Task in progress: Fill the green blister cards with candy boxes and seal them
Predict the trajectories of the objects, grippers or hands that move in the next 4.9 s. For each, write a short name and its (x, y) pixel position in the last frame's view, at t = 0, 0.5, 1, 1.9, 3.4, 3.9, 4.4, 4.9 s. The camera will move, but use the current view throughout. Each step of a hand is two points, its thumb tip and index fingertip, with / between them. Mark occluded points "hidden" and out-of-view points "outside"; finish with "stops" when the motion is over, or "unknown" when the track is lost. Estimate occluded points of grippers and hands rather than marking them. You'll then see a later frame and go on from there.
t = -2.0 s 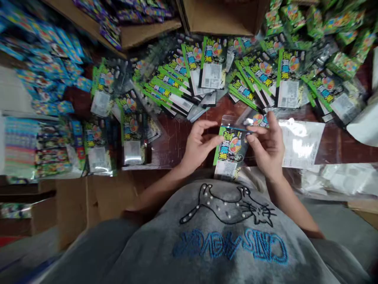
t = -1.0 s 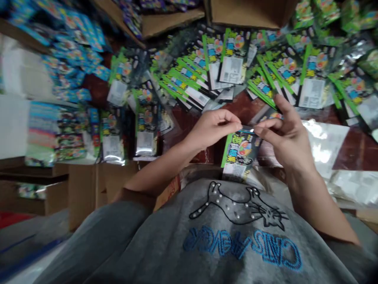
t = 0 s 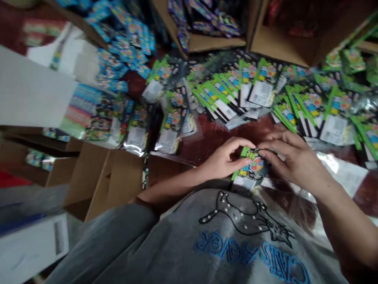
green blister card: (249, 168) (165, 124) (168, 114) stops
green blister card: (264, 83) (264, 83) (247, 121) (237, 139) (242, 121) stops
blue candy box: hidden hidden hidden hidden hidden (257, 98) (266, 126) (274, 149)
blue candy box: hidden hidden hidden hidden hidden (259, 93) (270, 105) (280, 118)
purple candy box: hidden hidden hidden hidden (227, 34) (320, 129) (289, 147) (285, 152)
left hand: (252, 163)/(255, 152) (160, 97)/(155, 93) (252, 117)/(253, 117) (247, 138)/(242, 133) unknown
right hand: (261, 156)/(255, 150) (240, 117)/(257, 76) (256, 169)/(247, 144) (263, 132)/(260, 129) (220, 45)/(227, 22) (314, 112)/(320, 125) (296, 149)/(289, 128) (277, 165)/(281, 139)

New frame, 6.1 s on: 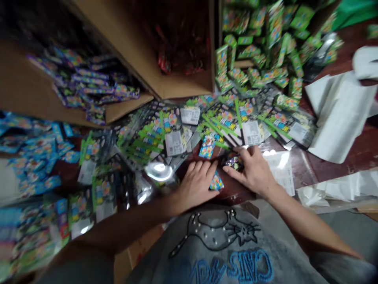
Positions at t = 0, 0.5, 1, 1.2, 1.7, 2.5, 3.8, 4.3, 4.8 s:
green blister card: (159, 174) (159, 174) (159, 174) (159, 174) (159, 174) (161, 193) (176, 206) (178, 204) (179, 202)
blue candy box: (216, 183) (211, 176) (211, 176) (211, 176) (207, 179) (200, 184) (208, 194) (202, 195) hidden
purple candy box: (234, 163) (222, 165) (222, 165) (222, 165) (217, 173) (208, 186) (213, 195) (207, 196) (203, 192)
red candy box: hidden hidden hidden (209, 110) (235, 161) hidden (221, 194) (221, 195) (217, 192)
green candy box: (286, 103) (286, 103) (287, 104) (262, 148) (248, 163) stops
left hand: (218, 188)/(217, 162) (206, 127)/(197, 114) (197, 69)/(191, 63) (207, 114)/(211, 96) (237, 171)/(228, 148) (167, 197)/(186, 192) (191, 211)/(186, 184) (190, 208)/(186, 181) (194, 207)/(186, 180)
right hand: (222, 170)/(233, 152) (266, 117)/(279, 120) (279, 109)/(279, 113) (277, 139)/(274, 145) (241, 156)/(242, 139) (208, 200)/(196, 178) (215, 208)/(205, 182) (213, 205)/(204, 183) (209, 205)/(203, 180)

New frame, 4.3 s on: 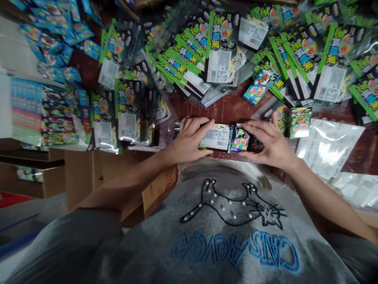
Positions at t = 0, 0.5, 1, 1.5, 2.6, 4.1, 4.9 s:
green blister card: (206, 136) (209, 134) (211, 135) (214, 136) (224, 128) (258, 133) (245, 125)
red candy box: (256, 144) (253, 138) (245, 143) (255, 148) hidden hidden hidden
green candy box: (300, 122) (300, 122) (300, 122) (300, 122) (259, 134) hidden hidden
left hand: (209, 149)/(215, 119) (214, 150)/(217, 118) (216, 152)/(221, 120) (216, 154)/(226, 123) (224, 146)/(234, 114) (261, 120)/(261, 107) (244, 116)/(237, 100)
right hand: (240, 153)/(241, 125) (237, 150)/(243, 120) (236, 163)/(236, 129) (255, 163)/(248, 134) (253, 147)/(247, 118) unknown

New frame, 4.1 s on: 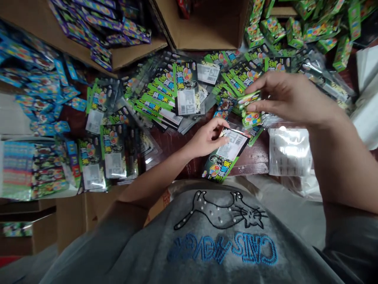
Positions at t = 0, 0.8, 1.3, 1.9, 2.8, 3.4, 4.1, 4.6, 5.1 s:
green blister card: (225, 155) (214, 150) (209, 155) (214, 161) (250, 166) (245, 166) (215, 159) (204, 160) (207, 161)
left hand: (228, 141)/(226, 130) (214, 139)/(205, 128) (204, 137)/(204, 133) (216, 139)/(211, 139) (266, 151)/(265, 150) (270, 155)/(271, 153) (223, 146)/(221, 138) (211, 146)/(210, 139) (216, 145)/(215, 138)

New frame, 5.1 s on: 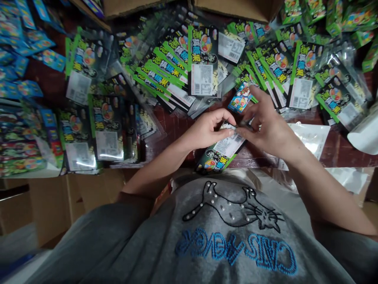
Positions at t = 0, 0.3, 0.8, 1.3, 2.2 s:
green blister card: (221, 151) (219, 152) (237, 116) (234, 152) (233, 157)
left hand: (233, 133)/(233, 127) (236, 140)/(229, 128) (208, 134)/(193, 108) (233, 141)/(223, 118) (233, 135)/(230, 133)

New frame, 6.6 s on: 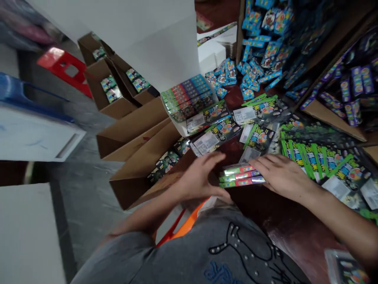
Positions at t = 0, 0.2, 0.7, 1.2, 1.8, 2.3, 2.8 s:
green blister card: (241, 175) (239, 172) (232, 170) (229, 167) (226, 165) (226, 165) (230, 167)
green blister card: (242, 182) (241, 179) (234, 176) (231, 173) (227, 173) (228, 172) (231, 173)
pair of filled green blister cards: (214, 136) (214, 136) (214, 136) (214, 136) (223, 143) (223, 153) (227, 154)
left hand: (229, 192)/(226, 153) (214, 133)/(207, 112) (200, 99)/(196, 97) (207, 120)/(203, 109) (206, 159)/(215, 146) (216, 190)/(199, 146) (191, 145)/(176, 111)
right hand: (261, 174)/(249, 163) (258, 170)/(248, 161) (252, 164)/(236, 155) (250, 161)/(234, 152) (243, 161)/(233, 149) (241, 166)/(236, 137) (242, 163)/(234, 144)

